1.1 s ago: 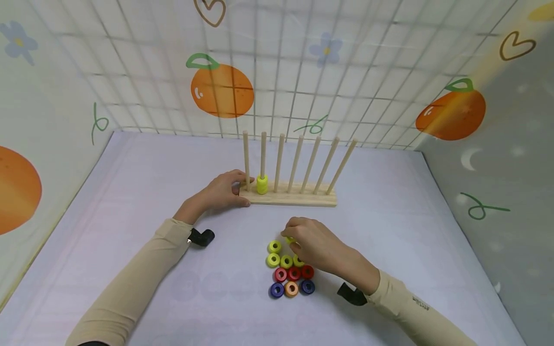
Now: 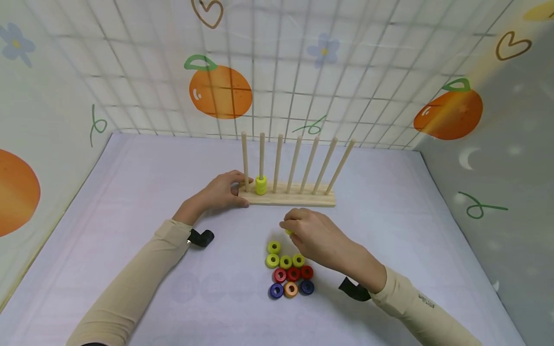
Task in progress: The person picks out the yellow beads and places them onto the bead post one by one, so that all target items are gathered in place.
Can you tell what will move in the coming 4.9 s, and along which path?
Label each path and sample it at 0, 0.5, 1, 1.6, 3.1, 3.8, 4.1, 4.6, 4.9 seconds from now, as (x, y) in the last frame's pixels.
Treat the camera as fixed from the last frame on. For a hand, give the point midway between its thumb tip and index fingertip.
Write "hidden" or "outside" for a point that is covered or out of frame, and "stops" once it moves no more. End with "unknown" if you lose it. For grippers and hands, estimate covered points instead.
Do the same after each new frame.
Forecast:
yellow ring bead: (289, 232) (287, 223) (285, 215) hidden (267, 180) (265, 158) (263, 150) (260, 141) (260, 138)
right hand: (283, 231) (281, 223) (280, 213) (278, 204) (263, 178) (259, 155) (256, 147) (254, 138) (254, 133)

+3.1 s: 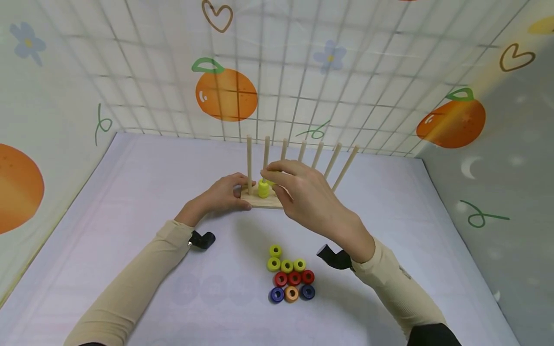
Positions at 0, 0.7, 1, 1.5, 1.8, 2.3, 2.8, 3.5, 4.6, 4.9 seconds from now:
yellow ring bead: (270, 183) (269, 161) (267, 153) (265, 144) (264, 141) (264, 178) stops
right hand: (268, 180) (264, 158) (262, 150) (260, 141) (260, 136) (259, 142) (259, 167) (260, 226) (273, 252) (273, 252)

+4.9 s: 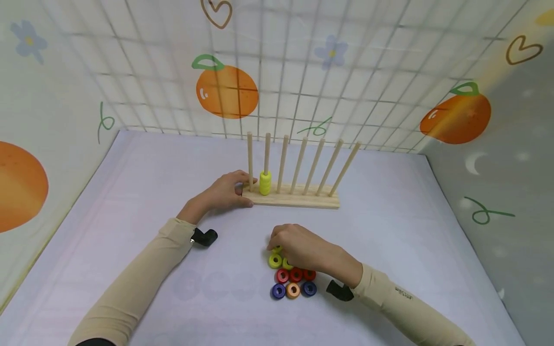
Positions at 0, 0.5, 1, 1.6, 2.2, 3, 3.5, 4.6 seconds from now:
yellow ring bead: (276, 249) (278, 245) (279, 239) (284, 225) (283, 222) (280, 212) (280, 204) (275, 186)
right hand: (274, 249) (274, 244) (276, 239) (282, 226) (281, 221) (277, 211) (276, 202) (272, 185)

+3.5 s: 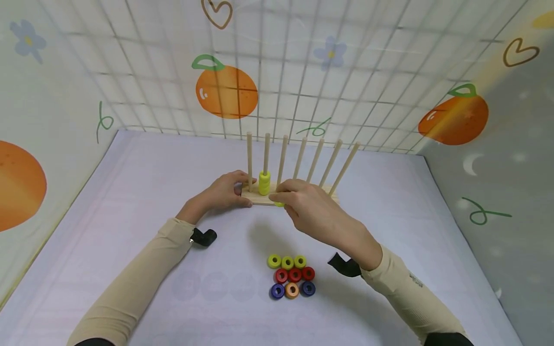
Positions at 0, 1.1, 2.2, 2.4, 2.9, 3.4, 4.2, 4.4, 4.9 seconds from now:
yellow ring bead: (280, 204) (276, 187) (269, 163) (268, 161) (268, 151) (265, 138) (266, 141) (265, 170) (265, 170)
right hand: (275, 202) (272, 185) (266, 161) (264, 158) (265, 147) (261, 135) (262, 135) (264, 136) (267, 151)

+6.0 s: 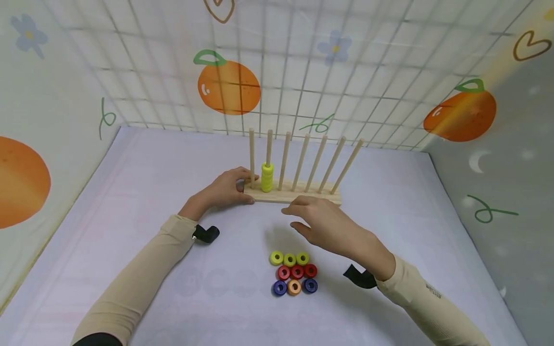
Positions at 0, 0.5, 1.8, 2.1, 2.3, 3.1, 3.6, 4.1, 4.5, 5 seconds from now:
yellow ring bead: (302, 258) (302, 258) (300, 256) (301, 254) (301, 253) (301, 249) (304, 245) (306, 238) (306, 232) (304, 225)
right hand: (285, 220) (290, 247) (297, 254) (294, 257) (294, 256) (295, 250) (298, 247) (300, 238) (300, 231) (300, 224)

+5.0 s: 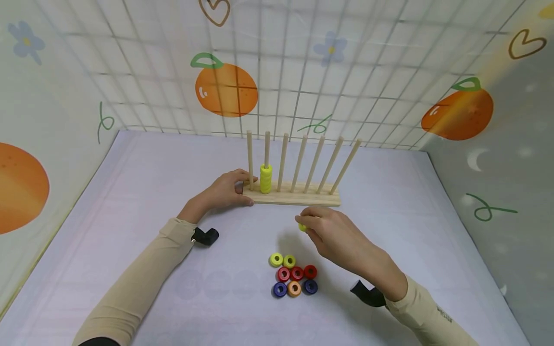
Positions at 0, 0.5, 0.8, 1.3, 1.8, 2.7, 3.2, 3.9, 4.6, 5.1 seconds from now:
yellow ring bead: (303, 227) (299, 221) (297, 217) (293, 213) (290, 209) (288, 191) (283, 185) (277, 175) (268, 164) (266, 155)
right hand: (299, 226) (294, 220) (293, 218) (289, 212) (286, 208) (284, 188) (281, 182) (276, 173) (269, 162) (264, 151)

